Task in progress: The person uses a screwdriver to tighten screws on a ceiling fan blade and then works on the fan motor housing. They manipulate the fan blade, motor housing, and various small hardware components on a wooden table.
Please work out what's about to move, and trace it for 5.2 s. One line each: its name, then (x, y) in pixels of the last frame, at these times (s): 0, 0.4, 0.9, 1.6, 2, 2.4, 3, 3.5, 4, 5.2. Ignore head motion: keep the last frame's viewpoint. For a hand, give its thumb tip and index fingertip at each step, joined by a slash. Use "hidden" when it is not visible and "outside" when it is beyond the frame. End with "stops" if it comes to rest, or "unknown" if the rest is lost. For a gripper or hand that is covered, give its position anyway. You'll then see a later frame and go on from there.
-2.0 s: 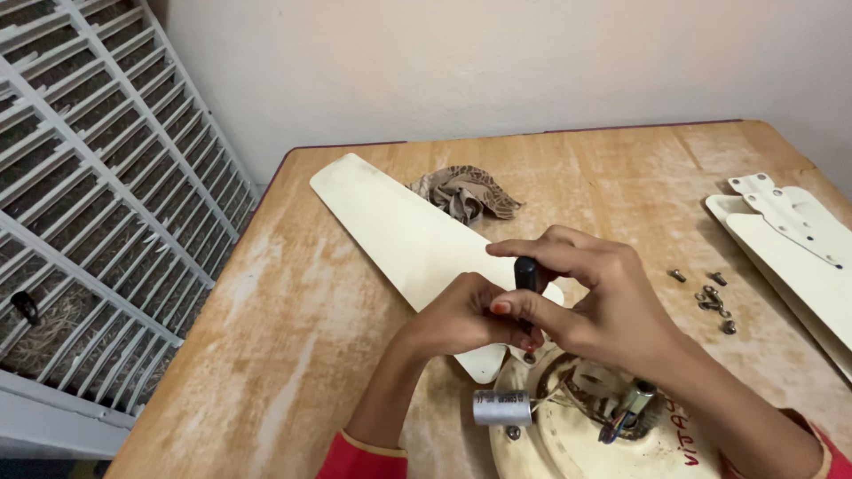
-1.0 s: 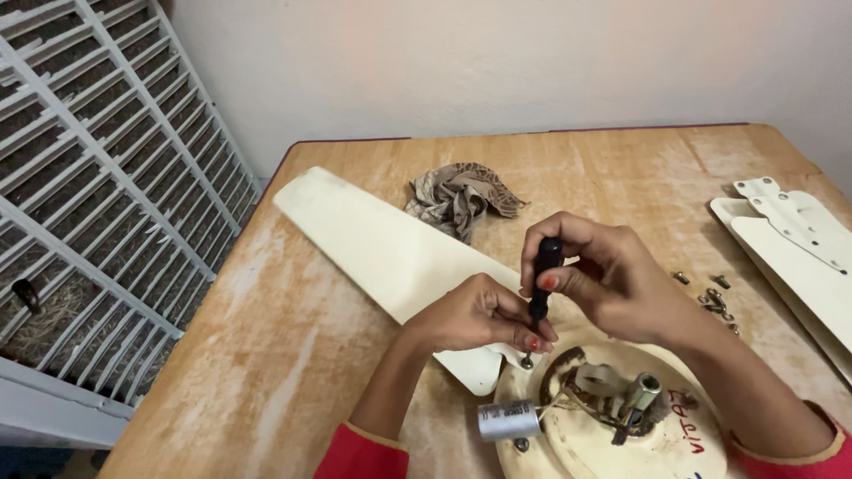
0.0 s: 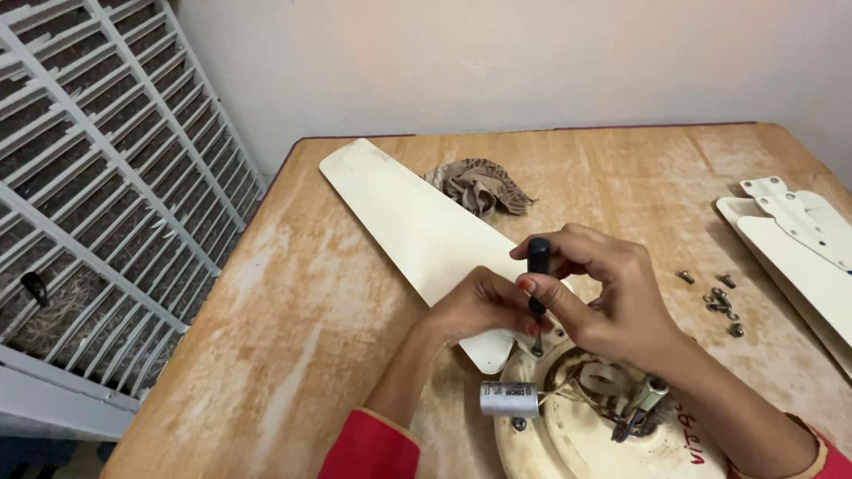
left hand: (531, 324)/(539, 316) (527, 294)/(533, 269) (526, 311)/(532, 282) (532, 330)/(542, 320) (540, 323)/(547, 321) (533, 326)/(544, 328) (535, 339)/(543, 334) (537, 335)/(543, 327) (541, 336)/(549, 329) (543, 320)/(547, 308)
right hand: (528, 280)/(522, 253) (528, 288)/(523, 253) (535, 303)/(511, 286) (533, 289)/(507, 258) (528, 280)/(519, 231) (549, 273)/(534, 244) (532, 294)/(508, 286) (537, 292)/(522, 260) (535, 290)/(526, 267) (544, 260)/(529, 216)

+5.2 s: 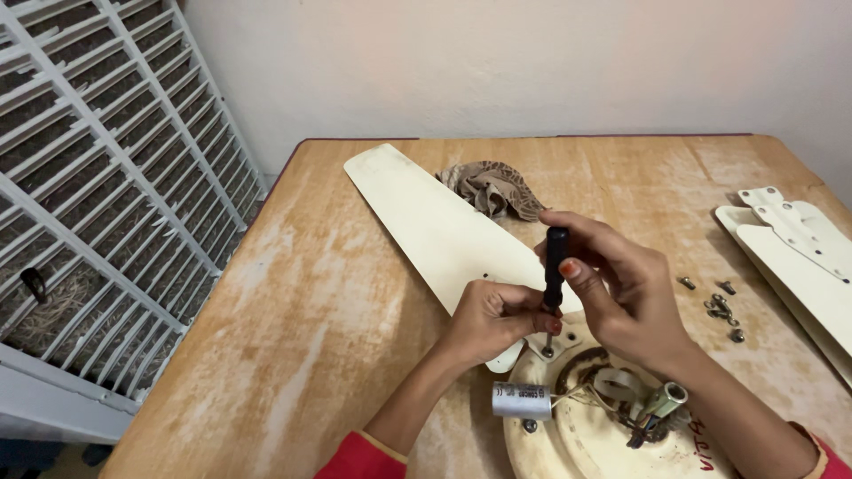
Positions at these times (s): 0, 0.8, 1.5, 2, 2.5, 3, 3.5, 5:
right hand: (560, 264)/(546, 219) (550, 268)/(558, 214) (557, 264)/(549, 223) (553, 270)/(554, 214) (557, 269)/(557, 232) (542, 278)/(540, 238) (541, 278)/(546, 224) (562, 264)/(551, 216)

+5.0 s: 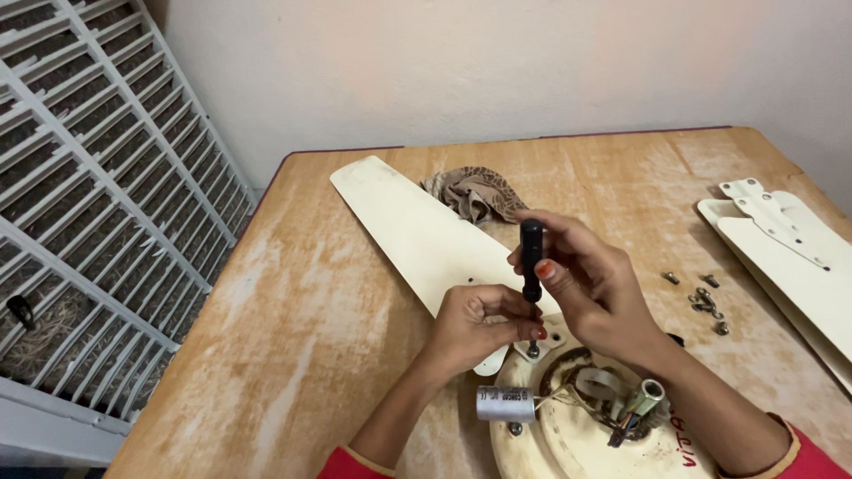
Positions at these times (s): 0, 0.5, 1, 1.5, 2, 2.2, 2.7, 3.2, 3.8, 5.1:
black-handled screwdriver: (531, 277) (532, 277) (531, 277) (537, 273) (532, 276) (530, 276) (535, 274) (510, 264) (488, 249) (498, 264)
small metal screw: (532, 351) (533, 350) (532, 350) (529, 350) (533, 350) (534, 350) (532, 351) (530, 349) (531, 349) (714, 293)
left hand: (534, 329)/(538, 314) (532, 328)/(538, 314) (538, 329)/(549, 321) (537, 326)/(549, 316) (538, 332)/(542, 321) (535, 330)/(542, 317) (538, 330)/(547, 319) (526, 320)/(534, 313) (518, 302)/(522, 298) (535, 315)/(536, 312)
right hand: (535, 268)/(522, 221) (524, 273)/(518, 225) (537, 264)/(521, 216) (540, 261)/(531, 208) (533, 265)/(526, 224) (535, 265)/(521, 223) (536, 269)/(522, 210) (546, 308)/(524, 283) (534, 357)/(524, 320) (689, 301)/(686, 298)

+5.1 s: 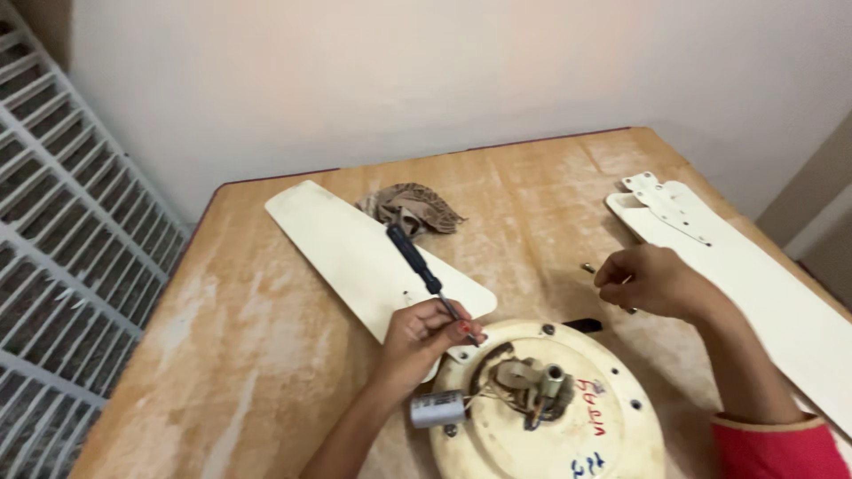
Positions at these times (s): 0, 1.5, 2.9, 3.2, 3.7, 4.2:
black-handled screwdriver: (429, 278) (410, 256) (399, 261) (442, 269) (580, 328) (615, 363)
cream fan blade: (371, 266) (376, 266) (458, 218) (601, 241) (623, 271) (789, 330)
left hand: (467, 322)/(468, 320) (436, 287)/(445, 294) (437, 304)/(447, 306) (468, 320)/(477, 327) (594, 394)/(601, 403) (619, 420)/(624, 427)
right hand: (603, 291)/(602, 289) (482, 294)/(485, 311) (606, 232)/(594, 239) (749, 273)/(728, 293) (753, 321)/(735, 322) (704, 350)/(725, 317)

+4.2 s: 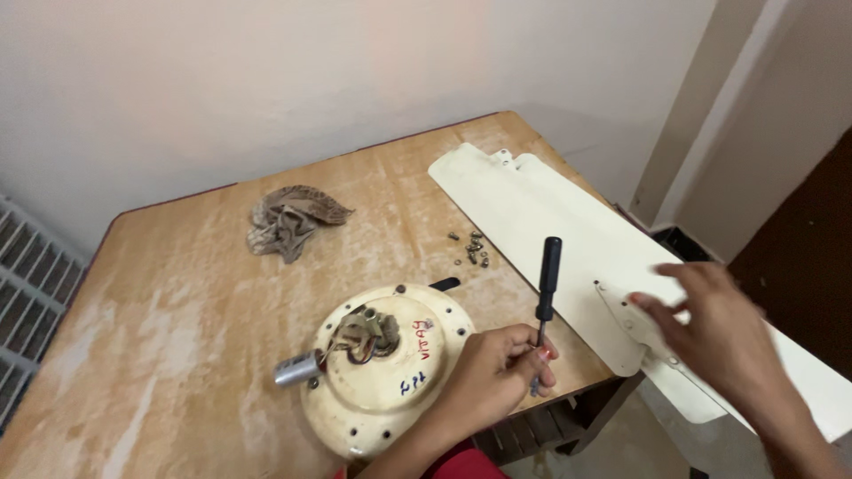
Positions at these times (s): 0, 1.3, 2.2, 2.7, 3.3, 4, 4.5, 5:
black-handled screwdriver: (546, 306) (536, 287) (486, 256) (454, 265) (450, 260) (465, 271) (461, 284) (466, 268)
round fan motor housing: (386, 367) (469, 355) (423, 323) (401, 314) (406, 314) stops
left hand: (544, 351)/(551, 359) (483, 319)/(461, 293) (446, 283)/(420, 263) (382, 319)/(386, 268) (390, 314)/(393, 293) (393, 316)/(390, 268) (391, 293)/(390, 273) (416, 305)/(396, 271)
right hand: (635, 304)/(659, 276) (512, 289)/(513, 282) (468, 251)/(469, 247) (417, 301)/(432, 257) (434, 289)/(430, 265) (431, 299)/(444, 276) (424, 304)/(439, 284) (437, 287)/(446, 267)

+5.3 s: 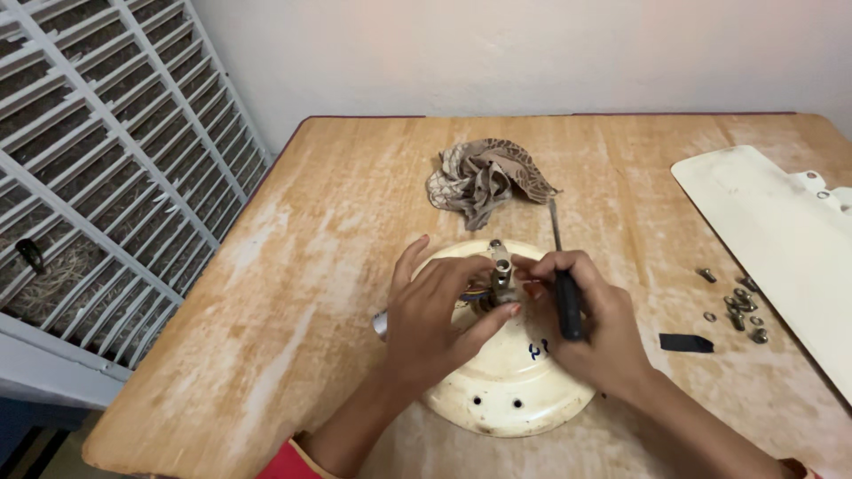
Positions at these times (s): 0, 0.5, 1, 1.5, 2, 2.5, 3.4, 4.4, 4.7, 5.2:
black-handled screwdriver: (563, 277) (573, 286) (665, 379) (597, 380) (582, 361) (586, 351) (609, 369) (607, 324) stops
round fan motor housing: (502, 337) (502, 335) (508, 338) (511, 335) (513, 310) stops
left hand: (514, 310)/(489, 266) (484, 297)/(510, 258) (503, 310)/(508, 260) (501, 295)/(503, 247) (510, 270)/(508, 225) (519, 284)/(512, 230) (559, 338)/(576, 308) (518, 286)/(524, 240) (521, 285)/(524, 256) (518, 284)/(520, 258)
right hand: (530, 297)/(539, 271) (522, 301)/(546, 283) (638, 342)/(621, 327) (584, 376)/(617, 374) (569, 362)/(596, 360) (576, 357)/(600, 350) (608, 424)/(615, 348) (609, 342)/(631, 331) (607, 343)/(626, 336) (604, 342)/(624, 338)

